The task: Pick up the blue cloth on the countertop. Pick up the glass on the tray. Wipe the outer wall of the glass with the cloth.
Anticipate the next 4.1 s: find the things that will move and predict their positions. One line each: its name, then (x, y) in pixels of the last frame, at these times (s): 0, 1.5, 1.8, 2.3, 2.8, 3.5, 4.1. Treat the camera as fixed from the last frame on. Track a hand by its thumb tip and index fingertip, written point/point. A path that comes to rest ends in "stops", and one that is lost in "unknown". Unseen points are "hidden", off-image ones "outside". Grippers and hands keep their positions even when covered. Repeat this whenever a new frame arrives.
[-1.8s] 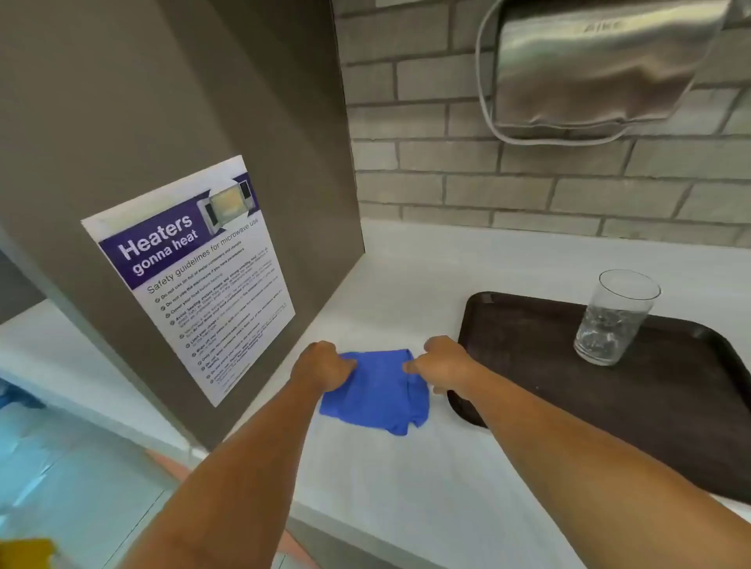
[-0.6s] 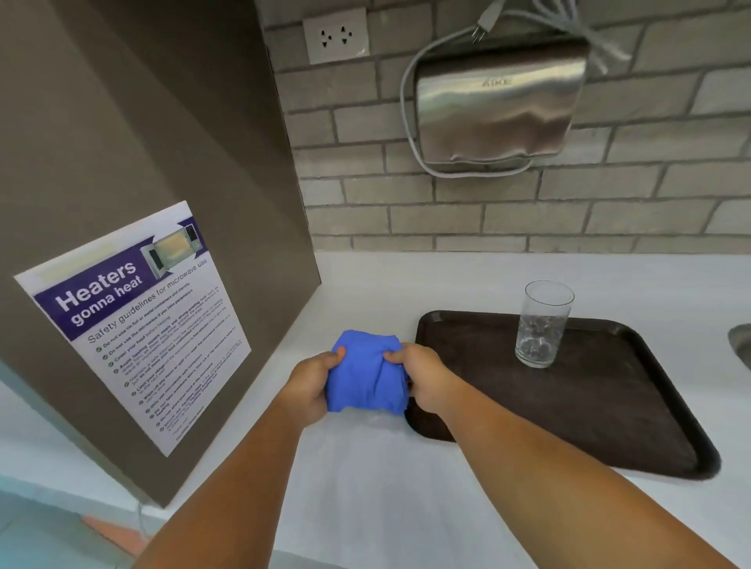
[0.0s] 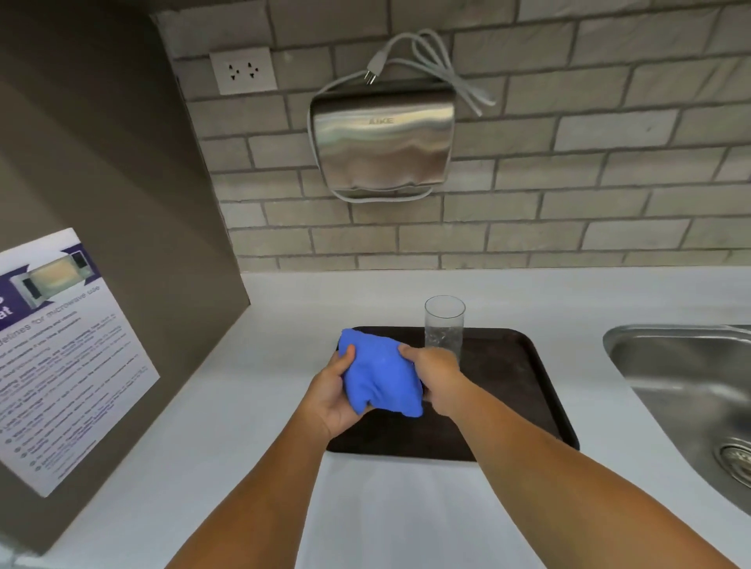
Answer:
blue cloth: (380, 373) (386, 342) (401, 305) (448, 277) (444, 289) (409, 310) (433, 267)
clear drinking glass: (444, 330) (444, 327) (451, 314) (453, 312) (456, 302) (437, 304) (437, 312)
left hand: (357, 346)/(375, 345) (374, 315)/(374, 316) (390, 275)/(395, 277) (455, 267)/(459, 269) (450, 269)/(441, 268) (406, 278)/(412, 284) (440, 257)/(439, 261)
right hand: (399, 349)/(397, 359) (432, 330)/(440, 321) (450, 305)/(442, 315) (458, 291)/(428, 305) (459, 282)/(429, 294) (460, 289)/(432, 312) (438, 293)/(416, 309)

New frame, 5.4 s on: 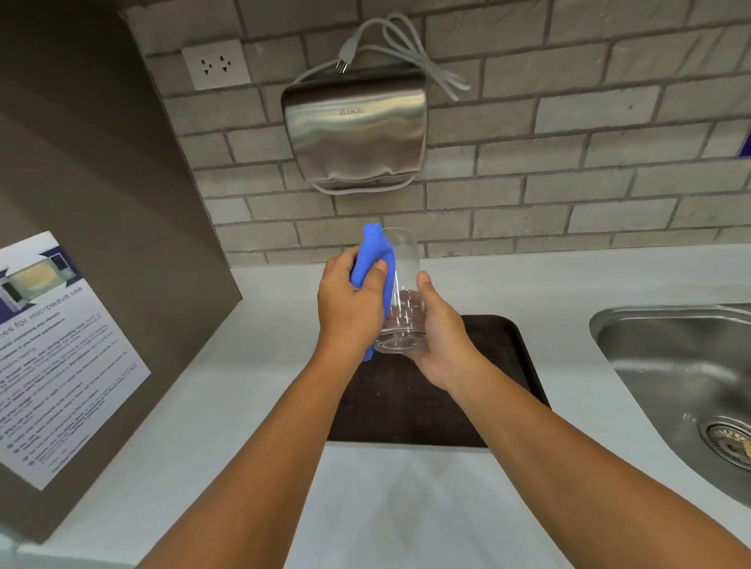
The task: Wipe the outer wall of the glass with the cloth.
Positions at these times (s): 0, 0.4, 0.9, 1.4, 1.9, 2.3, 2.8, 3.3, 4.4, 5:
blue cloth: (375, 270) (399, 246) (401, 243) (369, 259) (374, 267) (359, 306) (369, 279) (376, 300) (378, 263) (354, 292)
clear drinking glass: (400, 291) (410, 282) (398, 310) (399, 294) (407, 287) (401, 294) (400, 303) (409, 294) (406, 299) (391, 304)
left hand: (377, 259)/(380, 254) (394, 249)/(398, 241) (407, 255)/(412, 241) (364, 247)/(374, 255) (377, 258)/(385, 260) (355, 270)/(361, 280) (376, 272)/(378, 270) (370, 253)/(380, 265) (389, 262)/(391, 270) (354, 265)/(366, 285)
right hand: (412, 273)/(389, 297) (412, 263)/(376, 275) (380, 313)/(385, 308) (384, 295)/(373, 304) (406, 278)/(374, 289) (408, 289)/(379, 302) (397, 278)/(376, 306) (424, 274)/(381, 291) (390, 280)/(380, 302) (394, 278)/(386, 299)

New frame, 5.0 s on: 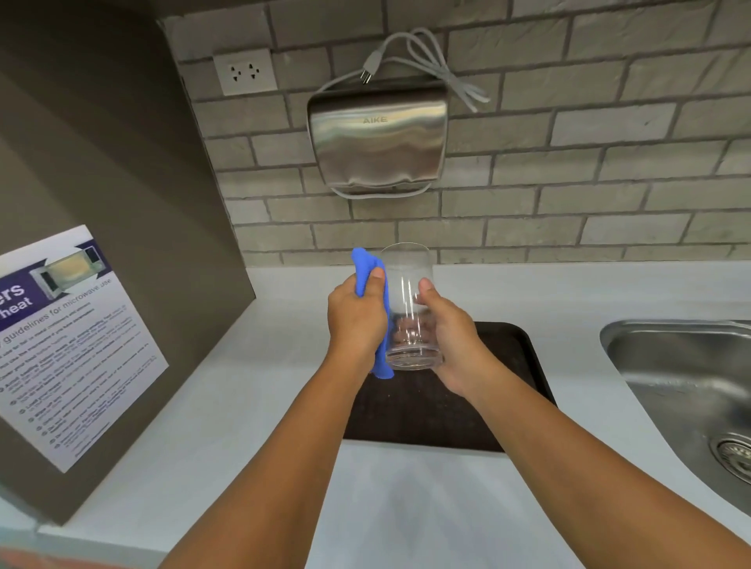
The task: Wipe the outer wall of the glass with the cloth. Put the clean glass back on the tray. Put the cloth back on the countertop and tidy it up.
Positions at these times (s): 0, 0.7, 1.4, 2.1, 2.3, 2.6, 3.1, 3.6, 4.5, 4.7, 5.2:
blue cloth: (374, 293) (390, 271) (377, 288) (384, 283) (378, 323) (376, 318) (349, 347) (328, 370) (286, 386) (275, 398) (246, 407)
clear drinking glass: (410, 306) (421, 298) (412, 312) (414, 304) (407, 307) (408, 304) (431, 338) (431, 344) (426, 349) stops
left hand: (375, 267)/(386, 286) (396, 270)/(404, 286) (380, 276)/(388, 295) (384, 267)/(396, 279) (375, 291)/(389, 304) (369, 285)/(379, 291) (337, 328)/(348, 329) (311, 353)/(325, 351) (275, 367)/(283, 367) (256, 374)/(270, 379) (234, 392)/(230, 390)
right hand: (414, 281)/(404, 301) (418, 270)/(404, 298) (408, 285)/(399, 308) (408, 283)/(392, 303) (395, 298)/(380, 308) (399, 298)/(395, 304) (411, 353)/(429, 326) (410, 357)/(433, 330) (425, 374)/(446, 353) (345, 411)/(344, 400) (271, 425)/(265, 399)

